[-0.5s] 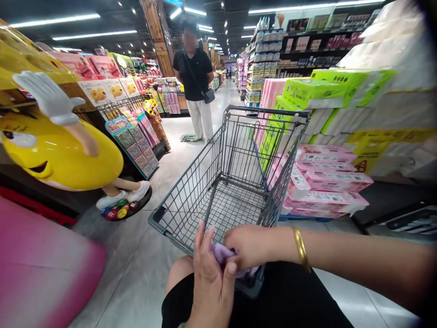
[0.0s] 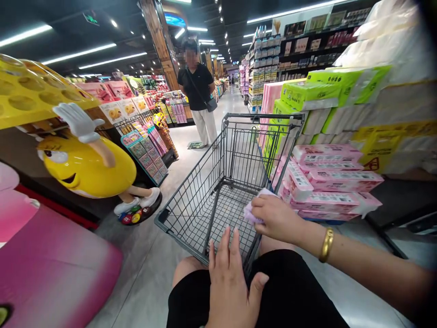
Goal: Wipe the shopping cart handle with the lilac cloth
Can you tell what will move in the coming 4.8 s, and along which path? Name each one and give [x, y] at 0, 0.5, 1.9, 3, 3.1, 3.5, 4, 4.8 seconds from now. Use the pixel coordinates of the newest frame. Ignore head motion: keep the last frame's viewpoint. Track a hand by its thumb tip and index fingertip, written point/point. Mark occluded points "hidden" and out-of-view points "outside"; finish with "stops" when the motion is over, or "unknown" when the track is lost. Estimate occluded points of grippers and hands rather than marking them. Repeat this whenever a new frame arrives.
lilac cloth: [255, 209] [243, 245] [229, 205] [227, 207] [227, 206] [245, 200] [235, 209] [255, 207]
dark grey wire shopping cart: [234, 191] [238, 190] [231, 182] [229, 183] [228, 182] [233, 184] [235, 188] [238, 193]
left hand: [262, 273]/[239, 234] [254, 261]/[253, 257] [217, 231]/[213, 220] [217, 228]/[213, 209] [214, 229]/[212, 214] [207, 232]/[204, 223] [231, 222]/[229, 207] [230, 227]/[228, 216]
right hand: [253, 229]/[256, 229] [250, 243]/[240, 238] [233, 214]/[224, 205] [236, 214]/[222, 208] [235, 214]/[224, 205] [248, 205]/[241, 198] [242, 214]/[235, 205] [264, 211]/[257, 202]

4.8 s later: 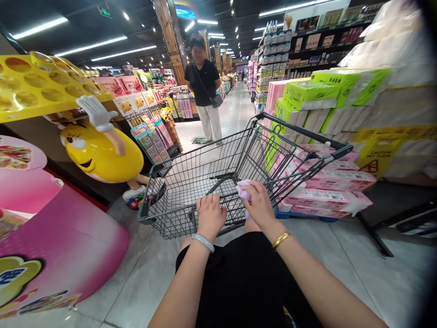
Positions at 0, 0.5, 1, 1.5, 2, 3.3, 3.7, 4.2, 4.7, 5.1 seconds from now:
lilac cloth: [244, 191] [246, 195] [255, 202] [249, 199] [225, 212] [176, 223] [185, 230] [185, 233] [205, 235] [214, 224]
dark grey wire shopping cart: [231, 179] [234, 177] [237, 175] [243, 173] [239, 173] [225, 181] [219, 183] [217, 183] [221, 181] [230, 178]
left hand: [222, 206]/[221, 198] [234, 217]/[236, 197] [237, 220]/[241, 202] [229, 219]/[229, 202] [203, 209]/[191, 194] [167, 215]/[170, 214] [166, 217]/[167, 220] [168, 218]/[170, 218] [196, 210]/[198, 200] [197, 209]/[197, 207]
right hand: [251, 195]/[246, 187] [254, 207]/[249, 200] [258, 206]/[259, 200] [251, 208]/[251, 202] [226, 216]/[220, 216] [173, 235]/[168, 236] [167, 247]/[164, 249] [186, 241]/[183, 243] [207, 235]/[204, 238] [218, 226]/[214, 227]

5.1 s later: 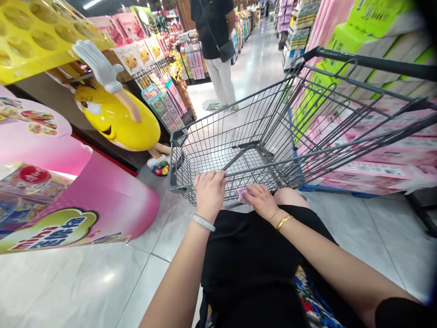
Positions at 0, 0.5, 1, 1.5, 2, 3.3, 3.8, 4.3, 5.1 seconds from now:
lilac cloth: [242, 194] [264, 184] [278, 175] [283, 163] [317, 151] [313, 166] [325, 177] [384, 186] outside
dark grey wire shopping cart: [270, 142] [283, 138] [280, 141] [274, 147] [269, 147] [267, 148] [272, 151] [273, 152] [277, 153]
left hand: [227, 178]/[226, 176] [262, 171]/[257, 167] [257, 167]/[252, 171] [254, 168]/[249, 171] [248, 165]/[245, 170] [281, 163]/[276, 159] [309, 175]/[305, 153] [310, 180]/[302, 163] [366, 198]/[349, 191]
right hand: [247, 197]/[242, 197] [272, 181]/[264, 179] [296, 178]/[283, 174] [290, 162]/[279, 155] [326, 154]/[316, 140] [343, 176]/[327, 160] [345, 190]/[325, 175] [412, 207]/[385, 193] outside

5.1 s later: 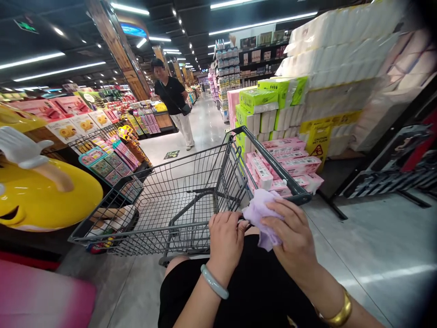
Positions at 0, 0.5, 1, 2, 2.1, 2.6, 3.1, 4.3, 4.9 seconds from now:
lilac cloth: [264, 215] [282, 218] [292, 208] [279, 192] [273, 191] [244, 196] [240, 202] [161, 276] [170, 276]
dark grey wire shopping cart: [191, 202] [195, 203] [193, 201] [197, 192] [199, 188] [192, 183] [185, 185] [167, 204] [165, 211]
left hand: [246, 220]/[243, 216] [262, 216]/[253, 196] [262, 219]/[252, 197] [254, 221]/[247, 193] [251, 217]/[244, 193] [214, 218]/[210, 194] [234, 226]/[225, 197] outside/[130, 287] [148, 297]/[149, 274]
right hand: [277, 220]/[266, 219] [289, 224]/[283, 226] [303, 215]/[296, 215] [283, 180]/[276, 187] [277, 181]/[272, 189] [258, 197]/[248, 195] [242, 198]/[232, 197] [178, 276]/[168, 272] [199, 277]/[179, 266]

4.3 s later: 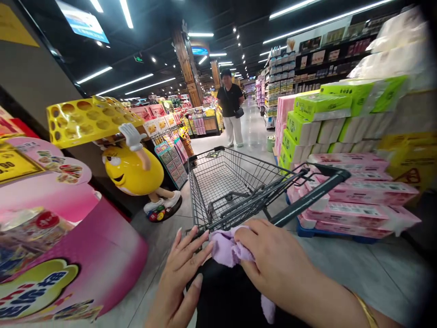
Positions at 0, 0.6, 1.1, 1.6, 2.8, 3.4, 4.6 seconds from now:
lilac cloth: [231, 248] [238, 250] [248, 256] [275, 244] [356, 258] [326, 265] [372, 262]
dark grey wire shopping cart: [236, 191] [233, 197] [239, 199] [242, 196] [253, 197] stops
left hand: [197, 273]/[211, 246] [222, 260]/[219, 243] [211, 260]/[210, 261] [200, 252]/[200, 255] [290, 262]/[284, 249] [293, 260]/[284, 249] [283, 255]/[273, 241]
right hand: [245, 253]/[236, 247] [264, 262]/[246, 245] [275, 265]/[252, 251] [293, 252]/[281, 244] [370, 276]/[349, 244] [360, 291]/[330, 267] [396, 284]/[373, 260]

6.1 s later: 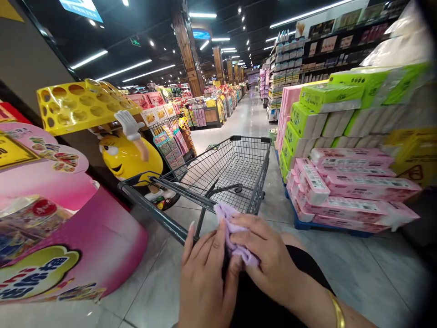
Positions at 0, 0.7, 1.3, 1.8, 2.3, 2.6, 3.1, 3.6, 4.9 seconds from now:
lilac cloth: [236, 235] [223, 225] [223, 203] [218, 209] [225, 203] [217, 211] [223, 205] [262, 206] [285, 203]
dark grey wire shopping cart: [220, 182] [211, 182] [208, 186] [211, 185] [215, 186] [215, 190] [217, 192] [221, 192] [227, 188]
left hand: [234, 256]/[229, 223] [188, 246]/[196, 232] [220, 236]/[222, 207] [213, 233]/[211, 207] [206, 233]/[208, 210] [193, 235]/[196, 217] [212, 217]/[208, 206] [224, 205]/[222, 210] [260, 208]/[255, 201]
right hand: [244, 244]/[232, 234] [231, 223]/[220, 210] [228, 205]/[222, 196] [226, 213]/[217, 204] [233, 204]/[227, 196] [225, 214]/[218, 204] [233, 212]/[226, 201] [265, 208]/[260, 197] [297, 209]/[290, 196]

